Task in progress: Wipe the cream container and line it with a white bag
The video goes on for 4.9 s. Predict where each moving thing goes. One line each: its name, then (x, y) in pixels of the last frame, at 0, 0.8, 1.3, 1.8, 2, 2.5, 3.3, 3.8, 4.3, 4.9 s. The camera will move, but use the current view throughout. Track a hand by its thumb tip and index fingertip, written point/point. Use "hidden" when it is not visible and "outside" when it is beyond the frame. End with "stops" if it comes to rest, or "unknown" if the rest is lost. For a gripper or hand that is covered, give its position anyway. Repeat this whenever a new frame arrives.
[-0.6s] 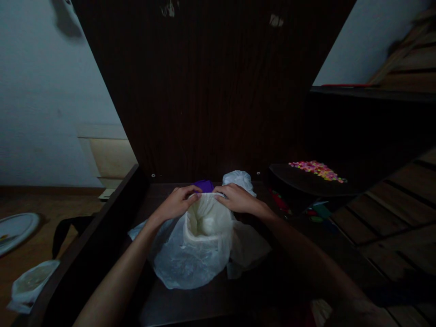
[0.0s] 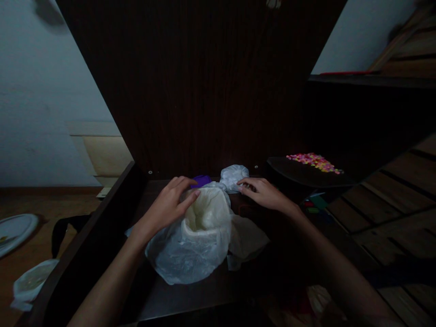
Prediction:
brown square rim ring: hidden (263, 216) (267, 186) (232, 186) (232, 188) (210, 206) (206, 210) stops
left hand: (199, 191)/(199, 188) (214, 235)/(223, 225) (236, 230)/(224, 228) (214, 235)/(219, 233) (210, 235)/(214, 228) (191, 227)/(179, 216) (197, 234)/(192, 190) (200, 236)/(193, 189) (199, 236)/(192, 190) (202, 234)/(190, 191)
right hand: (239, 188)/(236, 188) (272, 238)/(265, 211) (292, 212)/(250, 178) (248, 207)/(227, 185) (247, 208)/(226, 186) (217, 240)/(211, 186) (218, 240)/(209, 185) (220, 237)/(210, 185) (221, 236)/(211, 185) (223, 236)/(212, 190)

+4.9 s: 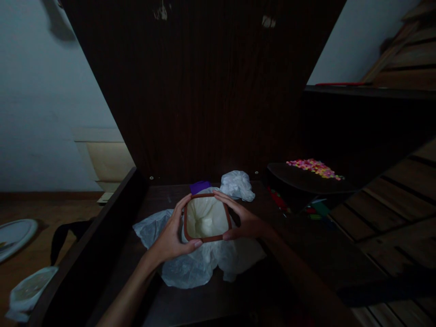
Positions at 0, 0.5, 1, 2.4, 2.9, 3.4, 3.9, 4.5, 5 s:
cream plastic container: (207, 225) (207, 225) (207, 228) (208, 224) (210, 222) (209, 224) (207, 230) (204, 241) (179, 213)
white plastic liner bag: (202, 247) (202, 247) (206, 242) (207, 227) (209, 225) (208, 226) (206, 232) (204, 242) (180, 216)
brown square rim ring: (207, 218) (206, 215) (206, 211) (208, 214) (210, 215) (208, 220) (207, 226) (205, 236) (179, 206)
left hand: (202, 241)/(191, 197) (202, 243)/(189, 197) (209, 259)/(191, 206) (176, 211)/(186, 202) (194, 196)/(197, 201) (197, 195)/(191, 195) (165, 244)/(174, 209) (203, 277)/(196, 220) (176, 241)/(173, 205)
right hand: (224, 243)/(213, 196) (223, 241)/(217, 191) (226, 225)/(222, 218) (236, 210)/(227, 198) unknown

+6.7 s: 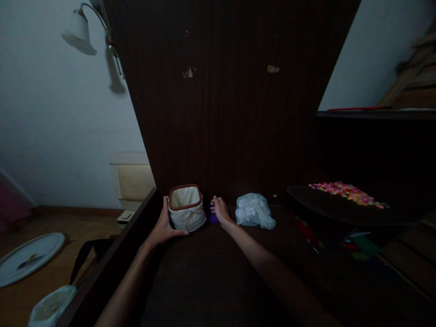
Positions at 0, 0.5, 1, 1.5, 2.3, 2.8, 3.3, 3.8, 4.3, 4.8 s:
cream plastic container: (187, 208) (187, 208) (187, 208) (187, 208) (187, 208) (187, 208) (187, 208) (187, 208) (188, 205) (200, 219)
white plastic liner bag: (187, 213) (188, 213) (188, 213) (188, 213) (188, 213) (188, 213) (188, 213) (188, 213) (192, 210) (205, 223)
brown square rim ring: (185, 197) (185, 197) (185, 197) (185, 197) (185, 197) (185, 197) (185, 197) (185, 197) (185, 196) (198, 209)
left hand: (187, 232)/(165, 195) (184, 216)/(173, 195) (223, 261)/(225, 241) unknown
right hand: (212, 196)/(210, 201) (239, 217)/(237, 222) (237, 256)/(231, 241) (234, 261)/(228, 243) unknown

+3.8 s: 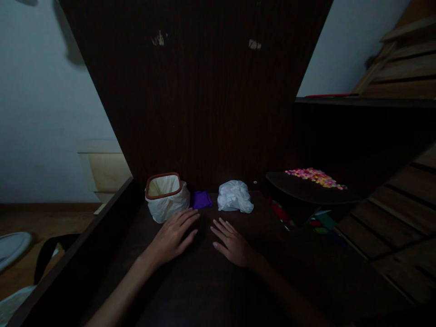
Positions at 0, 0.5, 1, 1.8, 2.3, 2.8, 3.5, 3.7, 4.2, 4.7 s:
cream plastic container: (167, 196) (167, 194) (179, 207) (214, 231) (215, 231) (215, 230) (216, 240) (212, 240) (210, 242) (210, 243)
white plastic liner bag: (168, 202) (172, 199) (184, 211) (211, 230) (213, 231) (213, 230) (211, 242) (209, 242) (213, 243) (215, 237)
brown square rim ring: (163, 186) (164, 185) (175, 198) (214, 226) (214, 228) (214, 225) (189, 200) (158, 207) (143, 248) (148, 249)
left hand: (195, 232)/(201, 217) (170, 199)/(171, 195) (178, 218)/(184, 215) (228, 260)/(224, 256) (226, 251)/(223, 258) (225, 245)/(226, 249) (197, 225)/(203, 221) (168, 236)/(175, 232) (150, 266)/(155, 265) (160, 271)/(161, 270)

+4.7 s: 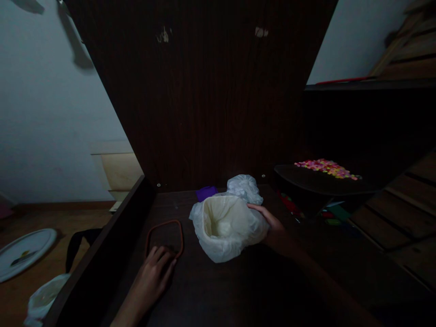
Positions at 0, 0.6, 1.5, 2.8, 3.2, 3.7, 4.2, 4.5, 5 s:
white plastic liner bag: (226, 229) (227, 224) (221, 208) (197, 185) (208, 191) (181, 181) (178, 196) stops
left hand: (177, 261)/(177, 259) (202, 238)/(196, 207) (210, 197)/(196, 173) (195, 185)/(199, 176) (213, 201)/(213, 185) (175, 187)/(180, 174) (187, 198)/(185, 194) (185, 201)/(183, 188) (189, 196)/(178, 181)
right hand: (247, 235)/(244, 207) (246, 203)/(241, 199) (209, 184)/(207, 173) unknown

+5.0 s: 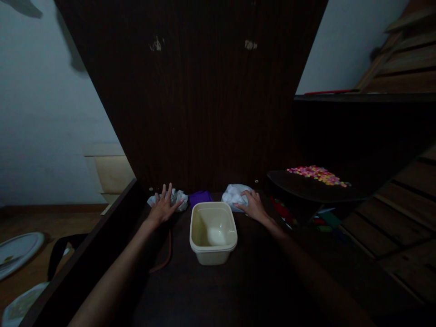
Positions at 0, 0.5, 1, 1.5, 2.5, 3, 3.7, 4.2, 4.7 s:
cream plastic container: (213, 233) (213, 233) (213, 233) (213, 233) (215, 242) (216, 237) stops
knotted white plastic bag: (237, 197) (246, 192) (203, 225) (197, 224) (203, 233) (192, 234) (211, 207) (213, 211) (212, 211)
left hand: (181, 201)/(171, 185) (188, 208)/(185, 188) (205, 246)/(195, 196) (200, 231)/(202, 202) (201, 230)/(207, 213) (211, 216)/(210, 200) (217, 208)/(219, 209) (213, 204)/(213, 209) (214, 203)/(216, 209)
right hand: (237, 204)/(240, 197) (251, 183)/(260, 182) (222, 205)/(232, 199) (221, 204)/(223, 193) (223, 221)/(207, 213) (224, 199)/(213, 195) (227, 201)/(225, 201) (220, 209)/(212, 209) (224, 212)/(218, 210)

